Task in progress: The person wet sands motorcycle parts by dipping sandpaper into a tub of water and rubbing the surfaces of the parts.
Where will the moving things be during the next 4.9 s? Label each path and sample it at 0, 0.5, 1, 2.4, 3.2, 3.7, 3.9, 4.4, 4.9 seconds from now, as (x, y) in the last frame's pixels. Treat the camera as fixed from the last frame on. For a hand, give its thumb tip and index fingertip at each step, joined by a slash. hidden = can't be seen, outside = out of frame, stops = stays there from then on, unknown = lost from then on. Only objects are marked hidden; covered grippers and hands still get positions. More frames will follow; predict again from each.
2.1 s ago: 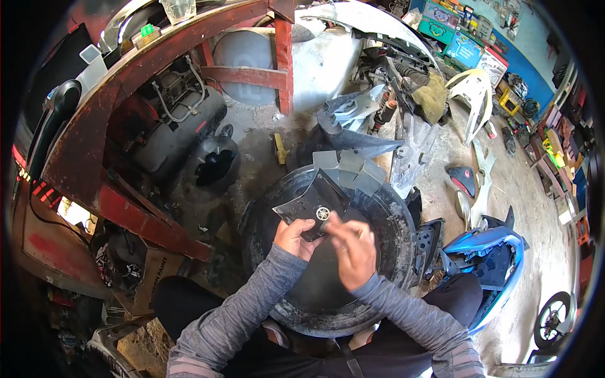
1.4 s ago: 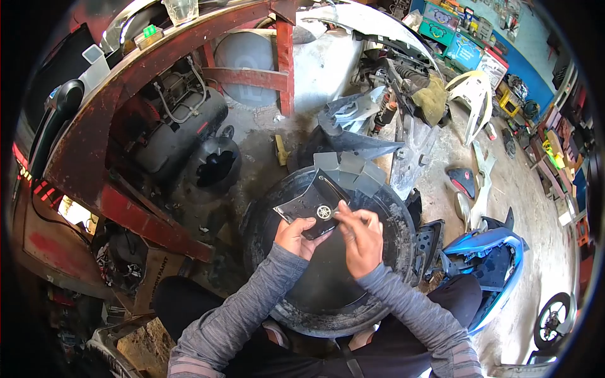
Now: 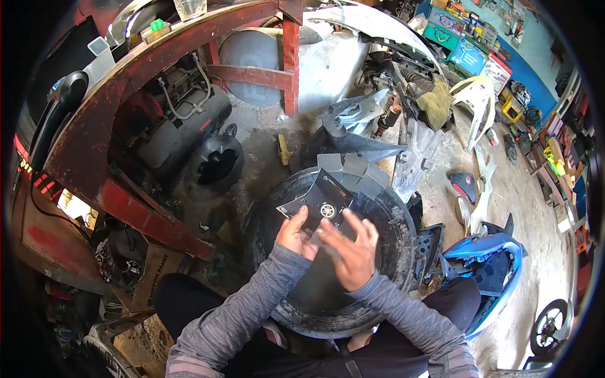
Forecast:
black Yamaha fairing panel: (318, 201) (319, 204) (328, 226) (328, 225) (332, 229) (328, 223) stops
left hand: (301, 205)/(313, 198) (309, 210)/(316, 200) (329, 225)/(333, 212) (330, 229)/(335, 215) (329, 230)/(335, 216) (326, 226)/(331, 211) stops
right hand: (331, 246)/(321, 231) (340, 232)/(337, 213) (346, 221)/(344, 203) (347, 221)/(344, 202) (357, 218)/(352, 199) (353, 226)/(350, 205) (345, 231)/(341, 210) (346, 223)/(343, 203) (346, 219)/(342, 198)

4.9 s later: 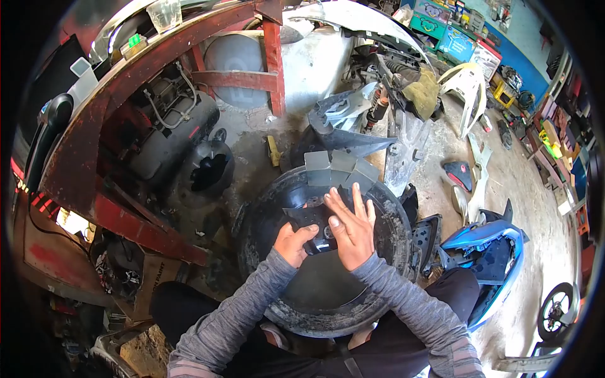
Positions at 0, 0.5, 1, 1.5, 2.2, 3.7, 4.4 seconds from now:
black Yamaha fairing panel: (313, 223) (312, 221) (309, 207) (305, 207) (314, 227) (309, 219) (311, 214)
gray sandpaper piece: hidden hidden (369, 182) (327, 211) hidden hidden hidden
left hand: (313, 225)/(318, 209) (311, 226)/(316, 210) (299, 210)/(304, 199) (300, 215)/(304, 202) (314, 229)/(319, 215) (311, 243)/(320, 214) (311, 240)/(317, 210)
right hand: (331, 217)/(327, 197) (334, 215)/(330, 193) (375, 186)/(362, 180) (329, 231)/(327, 205) (332, 220)/(330, 199) (324, 228)/(317, 209) (327, 229)/(321, 209)

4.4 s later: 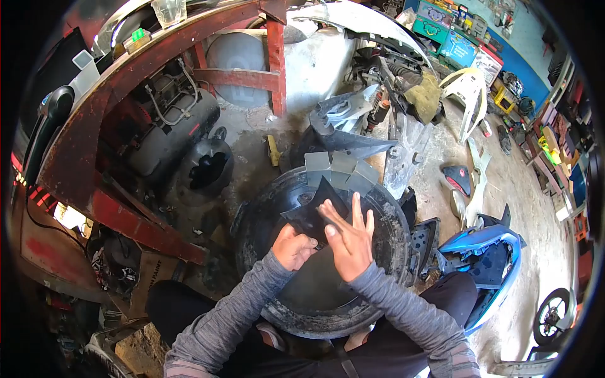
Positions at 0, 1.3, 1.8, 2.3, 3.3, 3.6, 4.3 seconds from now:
left hand: (311, 241)/(317, 211) (310, 245)/(325, 215) (306, 244)/(321, 214) (305, 243)/(317, 215) (301, 239)/(317, 206) stops
right hand: (327, 230)/(321, 209) (330, 218)/(325, 198) (330, 225)/(322, 206) (330, 221)/(327, 197) (335, 221)/(330, 198) (333, 231)/(328, 206) (336, 229)/(331, 205)

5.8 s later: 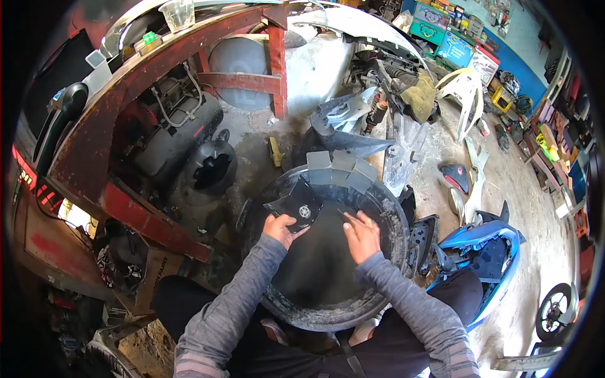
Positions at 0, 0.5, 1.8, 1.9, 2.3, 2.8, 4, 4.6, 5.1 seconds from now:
black Yamaha fairing panel: (296, 205) (297, 246) (315, 177) (314, 176) (313, 176) (316, 179) (316, 183) (321, 173) (321, 175)
gray sandpaper piece: (343, 215) (346, 254) (364, 183) (364, 181) (366, 166) (341, 180) (342, 184) (365, 169) (366, 173)
left hand: (293, 218)/(295, 199) (305, 255)/(298, 238) (300, 197)/(308, 173) (300, 197)/(307, 172) (303, 192)/(305, 172) (304, 178)/(308, 174) (309, 175)/(309, 178) (302, 169)/(303, 167) (296, 168)/(301, 164)
right hand: (346, 223)/(345, 215) (350, 254)/(345, 247) (366, 183)/(358, 171) (367, 180)/(357, 168) (377, 174)/(365, 158) (356, 204)/(340, 184) (350, 210)/(339, 188) (377, 176)/(371, 164) (375, 175)/(369, 162)

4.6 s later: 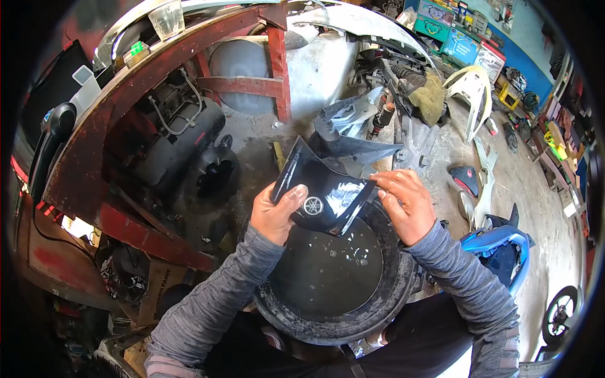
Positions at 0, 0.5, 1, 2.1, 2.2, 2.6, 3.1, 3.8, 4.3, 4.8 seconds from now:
black Yamaha fairing panel: (322, 192) (322, 194) (318, 198) (313, 213) (315, 214) (313, 210) (307, 212) stops
gray sandpaper piece: (372, 185) (372, 190) (357, 193) (333, 218) (338, 209) (337, 216) (334, 220) (333, 218) (323, 228) (329, 222)
left hand: (301, 188)/(303, 185) (294, 186)/(301, 182) (294, 186)/(297, 190) (301, 205)/(310, 204) (301, 205)/(311, 204) (301, 204)/(310, 201) (294, 203)/(302, 205) (295, 202)/(302, 202) (299, 206)/(306, 208) (299, 206)/(307, 207)
right hand: (384, 193)/(378, 179) (382, 192)/(376, 178) (375, 211)/(361, 184) (357, 243)/(331, 219) (358, 234)/(334, 207) (355, 247)/(332, 222) (348, 258)/(321, 234) (353, 248)/(329, 221) (345, 255)/(326, 228) (353, 247)/(329, 224)

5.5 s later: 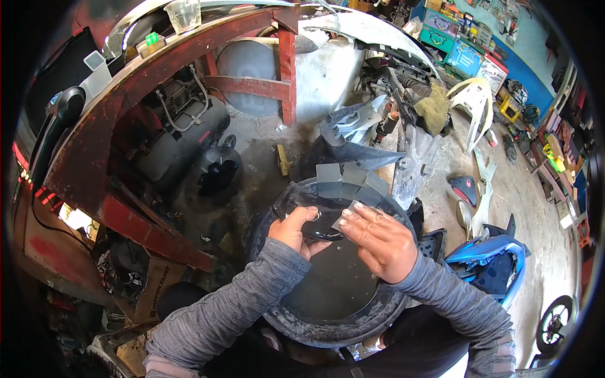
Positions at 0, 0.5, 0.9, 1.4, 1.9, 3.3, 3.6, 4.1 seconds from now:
black Yamaha fairing panel: (318, 215) (313, 222) (318, 219) (319, 192) (322, 191) (325, 202) stops
gray sandpaper piece: (347, 216) (354, 206) (349, 214) (379, 191) (377, 187) (372, 221) (382, 194) (373, 196)
left hand: (311, 207)/(318, 209) (305, 202)/(314, 206) (305, 200)/(314, 207) (319, 202)/(319, 192) (324, 204)/(321, 195) (320, 208)/(321, 201) (323, 208)/(323, 198) (320, 211)/(323, 202)
right hand: (364, 247)/(344, 222) (369, 239)/(349, 216) (364, 244)/(344, 225) (391, 197)/(383, 179) (388, 209)/(379, 191) (374, 253)/(357, 231) (396, 205)/(388, 181) (389, 222)/(377, 196)

